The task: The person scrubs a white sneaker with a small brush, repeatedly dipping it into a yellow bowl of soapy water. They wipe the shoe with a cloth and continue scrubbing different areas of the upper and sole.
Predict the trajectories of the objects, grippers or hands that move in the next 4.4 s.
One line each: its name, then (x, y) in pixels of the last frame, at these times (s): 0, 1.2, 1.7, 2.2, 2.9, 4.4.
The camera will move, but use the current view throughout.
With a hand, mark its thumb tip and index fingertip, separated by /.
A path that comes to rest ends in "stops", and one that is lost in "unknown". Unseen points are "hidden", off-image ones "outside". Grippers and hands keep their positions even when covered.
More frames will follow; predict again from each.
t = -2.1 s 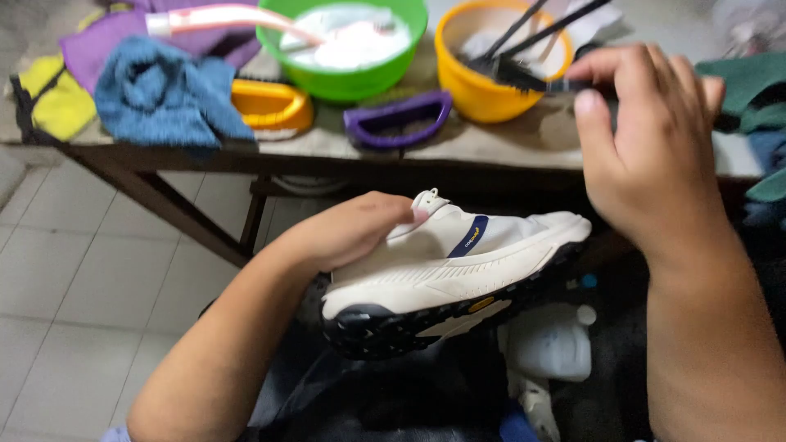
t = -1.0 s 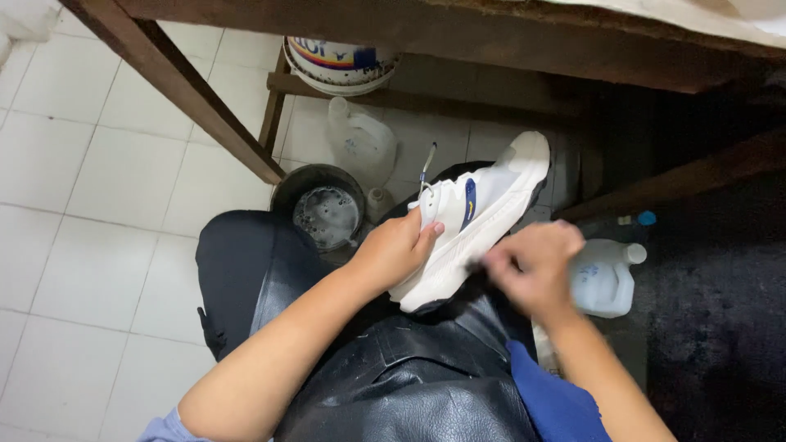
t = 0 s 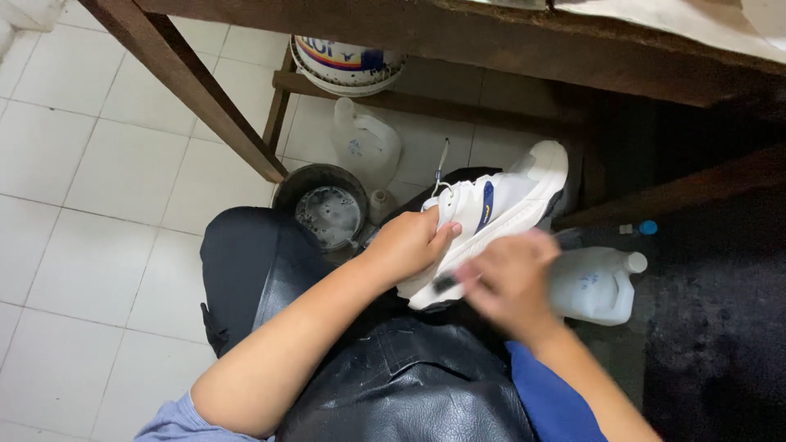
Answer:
black toothbrush: (497, 262) (520, 241) (512, 242) (510, 253) (493, 274) (496, 280)
left hand: (453, 223)/(438, 228) (447, 231)/(436, 223) (444, 233)/(433, 223) (448, 232)/(436, 221) (452, 239)/(440, 226) (436, 233)/(424, 219)
right hand: (460, 273)/(469, 272) (481, 250)/(490, 256) (477, 253)/(487, 257) (471, 260)/(481, 270) (455, 290)/(468, 292) (468, 275)/(483, 292)

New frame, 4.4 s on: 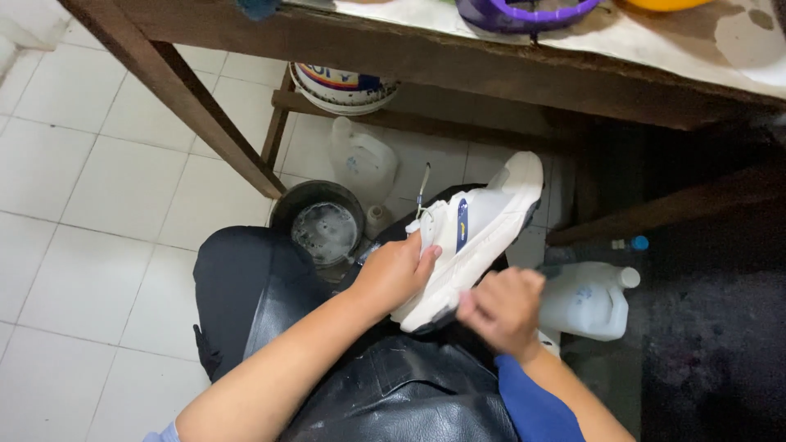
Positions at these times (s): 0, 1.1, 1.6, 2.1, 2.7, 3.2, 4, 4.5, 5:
black toothbrush: (491, 297) (522, 263) (515, 236) (490, 268) (493, 276) (507, 266) (492, 271) (475, 303) (535, 264)
left hand: (431, 251)/(420, 237) (430, 247)/(419, 231) (429, 246)/(414, 232) (430, 251)/(419, 236) (438, 266)/(419, 259) (436, 257)/(425, 256) (432, 258)/(420, 256) (434, 258)/(424, 254) (428, 256)/(420, 244)
right hand: (464, 292)/(479, 309) (485, 256)/(492, 276) (476, 231)/(490, 247) (447, 271)/(465, 288) (455, 274)/(468, 294) (461, 260)/(477, 282) (445, 274)/(461, 290) (434, 306)/(448, 327) (503, 249)/(512, 270)

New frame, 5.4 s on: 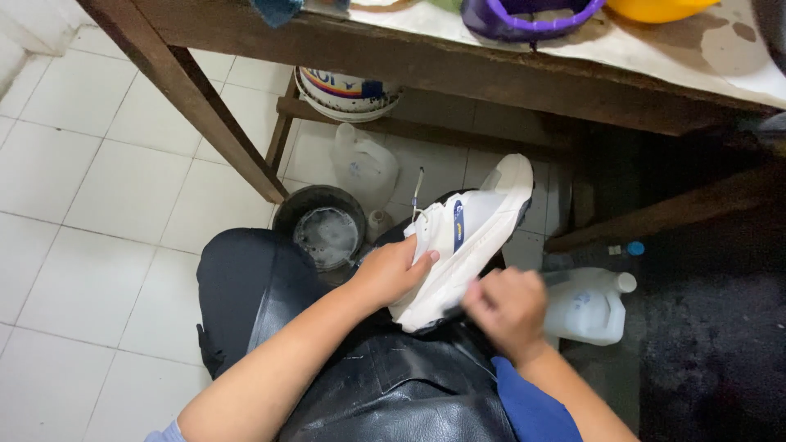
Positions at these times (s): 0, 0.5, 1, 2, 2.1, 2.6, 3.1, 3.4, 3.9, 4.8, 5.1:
white sneaker with navy stripe: (464, 243) (466, 243) (468, 240) (459, 239) (461, 241) (402, 300) stops
black toothbrush: (504, 296) (543, 254) (483, 272) (526, 247) (533, 248) (495, 259) (520, 248) (524, 247) (543, 233) (539, 218) (543, 210)
left hand: (427, 255)/(420, 244) (432, 258)/(421, 255) (434, 261)/(423, 252) (428, 253)/(413, 256) (428, 254)/(416, 255) (393, 290)/(386, 301) (401, 260)/(393, 280) (395, 264)/(388, 283) (394, 264)/(389, 285) (388, 266)/(380, 284) (386, 265)/(380, 285)
right hand: (473, 279)/(484, 301) (511, 239)/(519, 261) (442, 275)/(457, 294) (484, 237)/(494, 250) (494, 232)/(501, 250) (467, 246)/(482, 274) (476, 247)/(485, 265) (488, 241)/(498, 265) (511, 217)/(519, 243) (506, 205)/(524, 222) (514, 203)/(529, 215)

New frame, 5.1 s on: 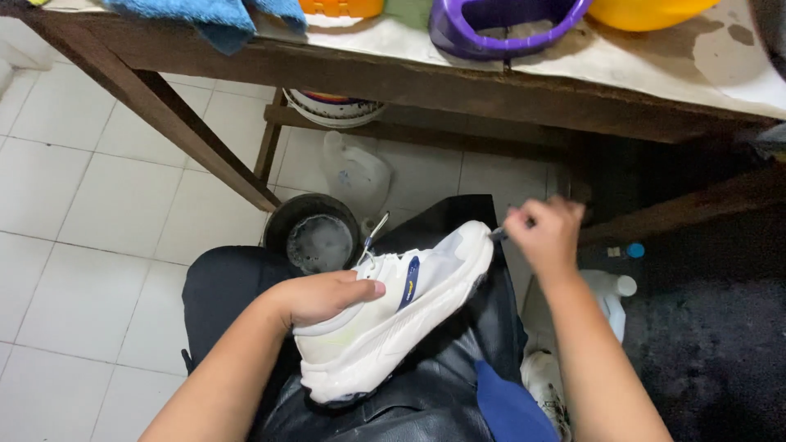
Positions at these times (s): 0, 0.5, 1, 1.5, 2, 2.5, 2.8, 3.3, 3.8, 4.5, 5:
black toothbrush: (538, 220) (519, 247) (519, 233) (522, 232) (492, 250) (523, 226) (523, 223) (493, 250) (535, 216) (518, 240) (524, 236)
right hand: (508, 213)/(524, 226) (479, 243)/(504, 262) (481, 221)/(505, 245) (488, 219)/(508, 241) (442, 255)/(468, 270) (494, 215)/(512, 228) (485, 218)/(506, 234) (449, 251)/(473, 272) (499, 208)/(516, 220) (475, 242)/(499, 260) (495, 220)/(516, 242)

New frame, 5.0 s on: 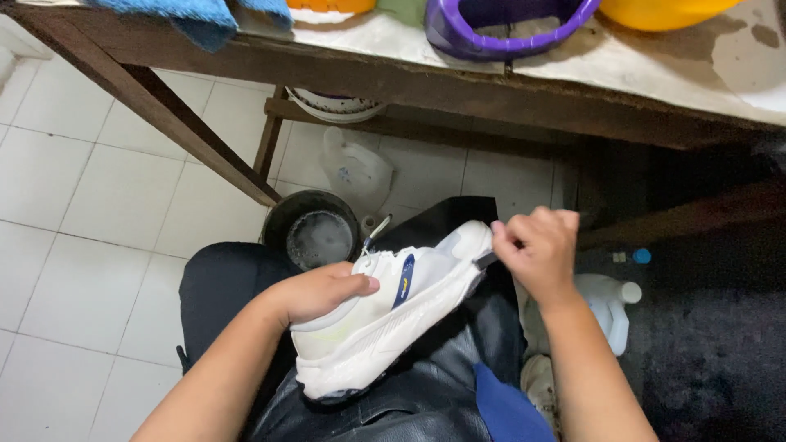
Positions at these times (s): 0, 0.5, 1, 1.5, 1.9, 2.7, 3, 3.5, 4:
black toothbrush: (526, 242) (515, 241) (532, 241) (543, 215) (535, 218) (540, 214) (541, 224) (514, 253) (541, 226)
right hand: (496, 225)/(517, 248) (471, 243)/(497, 260) (500, 225)/(515, 246) (512, 207)/(525, 224) (498, 209)/(516, 225) (502, 206)/(519, 220) (512, 216)/(528, 231) (467, 251)/(490, 273) (514, 220)/(529, 233)

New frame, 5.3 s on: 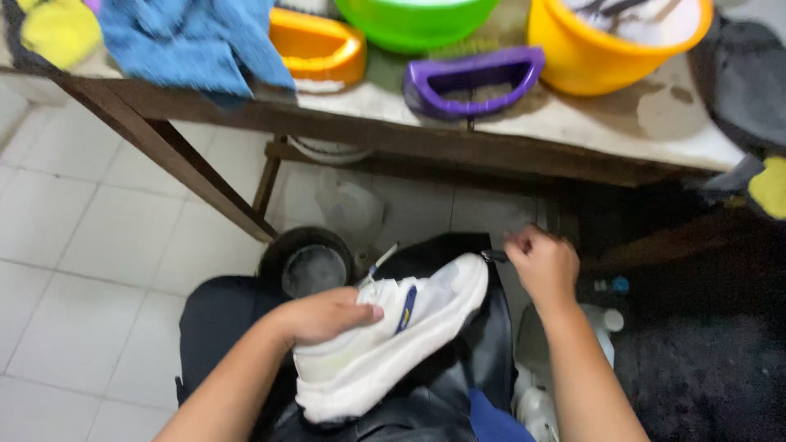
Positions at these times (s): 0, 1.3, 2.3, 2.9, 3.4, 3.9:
white sneaker with navy stripe: (387, 338) (499, 183) (407, 328) (376, 365) stops
black toothbrush: (531, 255) outside (579, 260) (525, 293) (523, 280) (521, 286)
left hand: (375, 322)/(371, 340) (497, 82)/(489, 102) (408, 270)/(374, 281) (377, 329)/(375, 344) (376, 323)/(375, 341) (372, 322)/(371, 341)
right hand: (508, 238)/(525, 253) outside (587, 275)/(569, 263) (492, 281)/(507, 303) (498, 264)/(511, 284) (494, 274)/(507, 295)

